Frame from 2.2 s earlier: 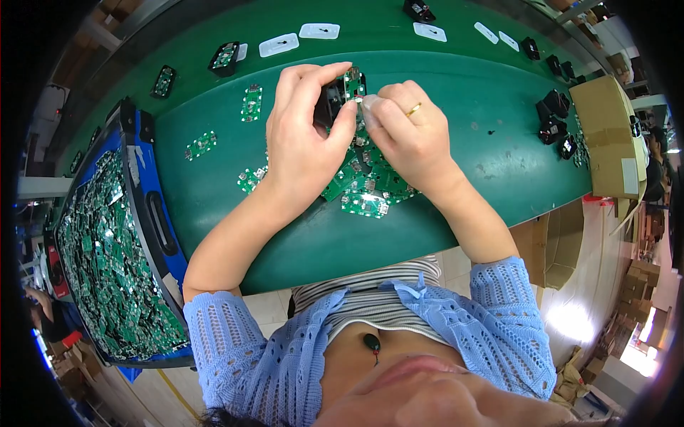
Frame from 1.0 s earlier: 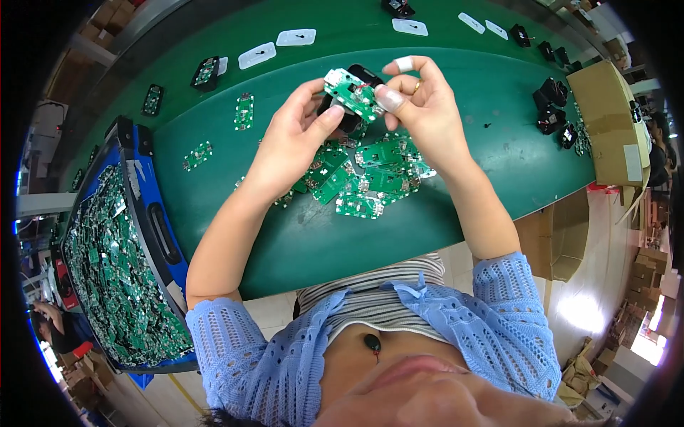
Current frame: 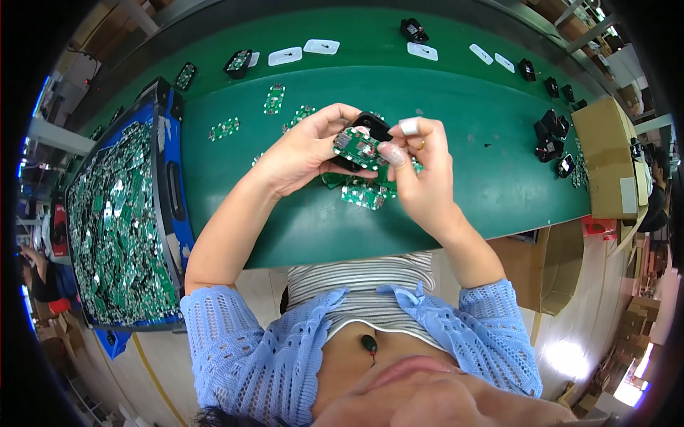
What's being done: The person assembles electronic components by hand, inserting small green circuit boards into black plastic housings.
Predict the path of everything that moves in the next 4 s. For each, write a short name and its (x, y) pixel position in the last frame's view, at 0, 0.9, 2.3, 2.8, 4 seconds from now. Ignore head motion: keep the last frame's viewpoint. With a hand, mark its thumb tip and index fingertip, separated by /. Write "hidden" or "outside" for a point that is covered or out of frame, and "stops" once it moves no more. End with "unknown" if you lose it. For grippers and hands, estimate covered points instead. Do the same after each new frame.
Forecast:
black plastic housing: (361, 137) (360, 198) (353, 189) (353, 164) hidden
green circuit board: (360, 147) (353, 221) (357, 194) (355, 168) hidden
left hand: (362, 125)/(369, 118) (364, 203)/(358, 189) (348, 200)/(345, 180) (343, 171)/(339, 147) (334, 15)/(310, 8)
right hand: (386, 143)/(396, 129) (375, 238)/(360, 225) (373, 199)/(365, 189) (366, 168)/(365, 147) (359, 36)/(372, 14)

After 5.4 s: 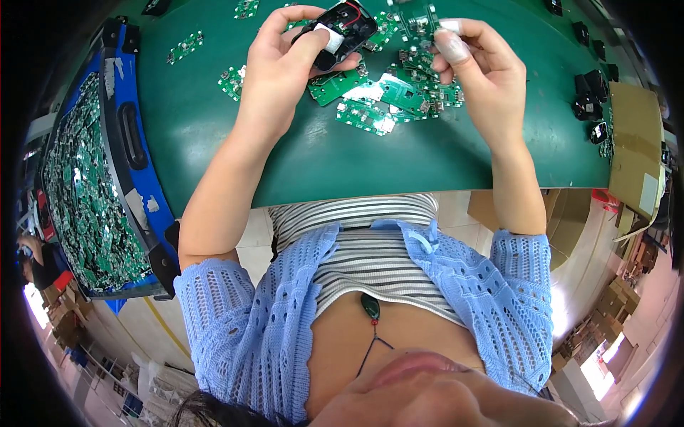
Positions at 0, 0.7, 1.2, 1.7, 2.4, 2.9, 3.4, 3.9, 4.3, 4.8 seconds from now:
black plastic housing: (336, 34) (328, 44) (331, 37) (325, 36) (331, 54) (339, 62) (333, 57) (331, 49) (330, 44) (330, 53)
green circuit board: (418, 19) (371, 23) (381, 19) (368, 19) (362, 48) (370, 56) (365, 53) (358, 52) (353, 43) (358, 44)
left hand: (328, 33)/(329, 19) (329, 30)/(326, 7) (329, 31)/(325, 7) (309, 26)/(305, 2) (355, 44)/(345, 28) (365, 57)/(356, 32) (356, 48)/(355, 34) (355, 38)/(350, 18) (336, 42)/(335, 7) (348, 42)/(349, 0)
right hand: (439, 43)/(436, 29) (423, 46)/(445, 12) (433, 38)/(457, 10) (409, 28)/(421, 7) (374, 42)/(380, 12) (376, 45)/(377, 27) (376, 46)/(381, 32) (376, 48)/(380, 36) (373, 51)/(378, 41) (373, 55)/(378, 45)

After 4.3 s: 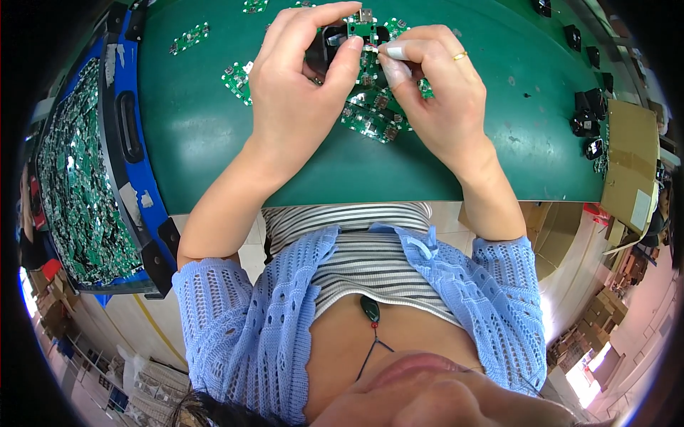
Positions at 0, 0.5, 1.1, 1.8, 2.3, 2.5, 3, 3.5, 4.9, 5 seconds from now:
black plastic housing: (344, 47) (345, 56) (361, 60) (376, 41) (371, 32) (373, 35) (346, 29) (362, 37) outside outside
green circuit board: (364, 47) (370, 49) (381, 64) (388, 29) (374, 39) (364, 53) (350, 61) (361, 65) outside outside
left hand: (351, 45)/(354, 9) (364, 47)/(370, 4) (371, 57)/(393, 36) (356, 29)/(361, 13) (351, 34)/(368, 22) (345, 33)/(368, 22) (344, 42)/(346, 13) (350, 39)/(350, 11) outside outside
right hand: (386, 57)/(393, 49) (385, 61)/(392, 52) (389, 63)/(407, 59) (415, 39)/(430, 14) (403, 55)/(418, 36) (394, 68)/(410, 44) (371, 85)/(368, 51) (367, 73)/(376, 60) outside outside

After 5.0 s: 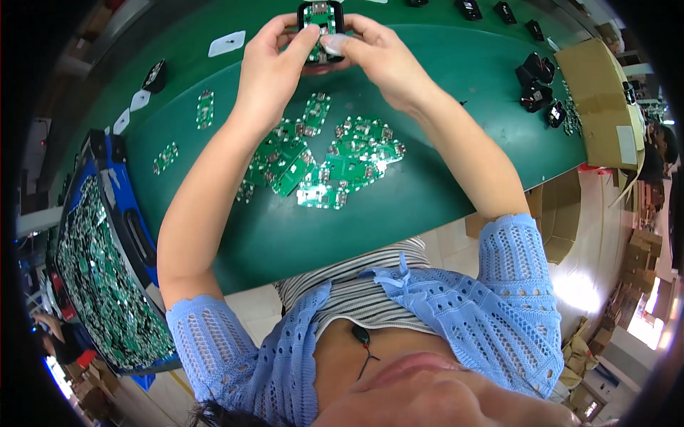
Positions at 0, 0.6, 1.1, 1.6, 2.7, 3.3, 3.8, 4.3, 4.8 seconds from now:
black plastic housing: (321, 32) outside hidden hidden hidden hidden hidden hidden hidden
black plastic housing: hidden hidden (291, 71) (285, 122) (287, 122) (279, 125) (287, 133) (287, 143) (282, 145)
green circuit board: hidden hidden hidden (369, 123) (319, 90) (298, 110) (302, 122) (304, 127) (309, 137)
left hand: (316, 26)/(319, 20) outside (290, 62)/(290, 59) (276, 115)/(277, 106) (281, 117)/(275, 114) (281, 117)/(270, 109) (292, 120)/(287, 113) (290, 127)/(295, 112) (301, 131)/(298, 123)
right hand: (325, 36)/(316, 28) outside (327, 115)/(300, 83) (386, 129)/(395, 114) (342, 96)/(350, 65) (326, 111)/(336, 82) (317, 119)/(324, 88) (320, 124)/(324, 115) (315, 135)/(319, 121)

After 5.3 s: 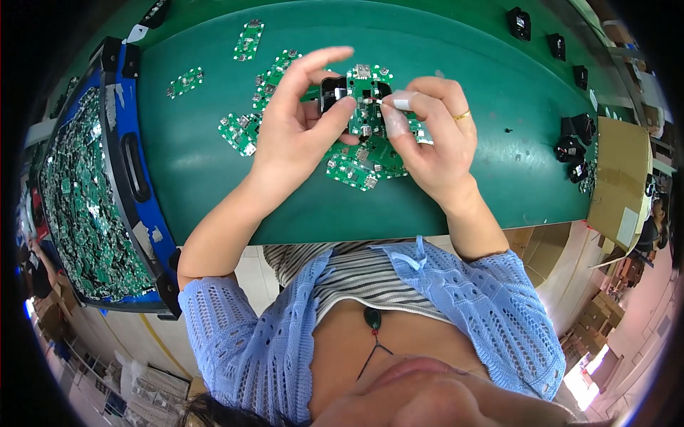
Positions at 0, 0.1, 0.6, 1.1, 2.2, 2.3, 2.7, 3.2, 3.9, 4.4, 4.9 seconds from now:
black plastic housing: (342, 96) (340, 95) (335, 100) (335, 102) (348, 112) (347, 101) (351, 103) (343, 90) (371, 95) (358, 93) (409, 1)
green circuit board: (366, 100) (363, 97) (356, 97) (358, 98) (371, 101) (365, 92) (387, 87) (348, 112) (382, 97) (357, 93) (409, 4)
left hand: (354, 98)/(356, 65) (352, 98)/(350, 64) (344, 108)/(341, 70) (344, 110)/(344, 72) (355, 112)/(360, 82) (356, 105)/(355, 73) (351, 102)/(356, 75) (352, 103)/(357, 80) (366, 111)/(365, 80) (351, 90)/(351, 69) outside
right hand: (388, 104)/(399, 95) (385, 107)/(395, 98) (376, 110)/(386, 105) (375, 108)/(387, 102) (367, 104)/(388, 86) (369, 101)/(387, 81) (391, 97)/(407, 75) (364, 132)/(357, 124) (389, 98)/(402, 95) (369, 109)/(385, 63) (431, 8)/outside

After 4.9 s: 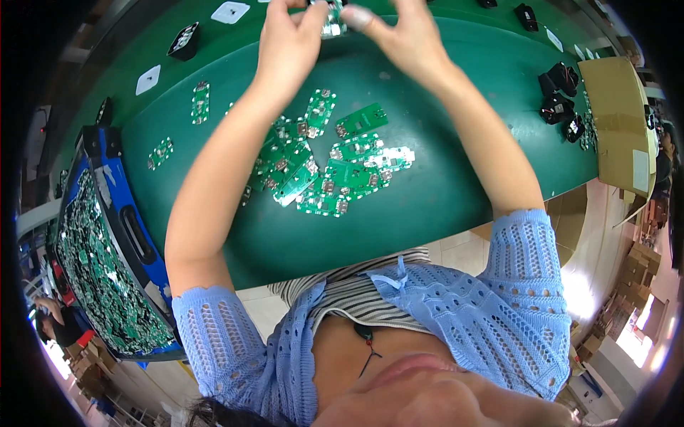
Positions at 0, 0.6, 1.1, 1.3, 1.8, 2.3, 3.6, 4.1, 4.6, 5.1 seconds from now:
black plastic housing: hidden (336, 27) (246, 113) (263, 128) (273, 134) (277, 143) (292, 161) (285, 155) (294, 161) (282, 152)
green circuit board: (361, 120) (361, 120) (358, 122) (356, 103) (282, 155) (287, 144) (311, 154) (303, 151) (312, 166) (290, 149)
left hand: (317, 1)/(314, 3) (339, 19)/(343, 17) (251, 115)/(250, 103) (262, 117)/(260, 108) (272, 124)/(284, 113) (278, 127)/(290, 116) (313, 140)/(306, 132) (305, 142)/(296, 129) (311, 146)/(310, 144) (295, 146)/(276, 114)
right hand: (350, 13)/outside (353, 40)/(352, 28) (376, 119)/(368, 97) (386, 102)/(385, 92) (328, 145)/(322, 142) (325, 134)/(326, 136) (338, 143)/(335, 136) (326, 138)/(329, 129) (329, 145)/(328, 137) (329, 147)/(330, 141)

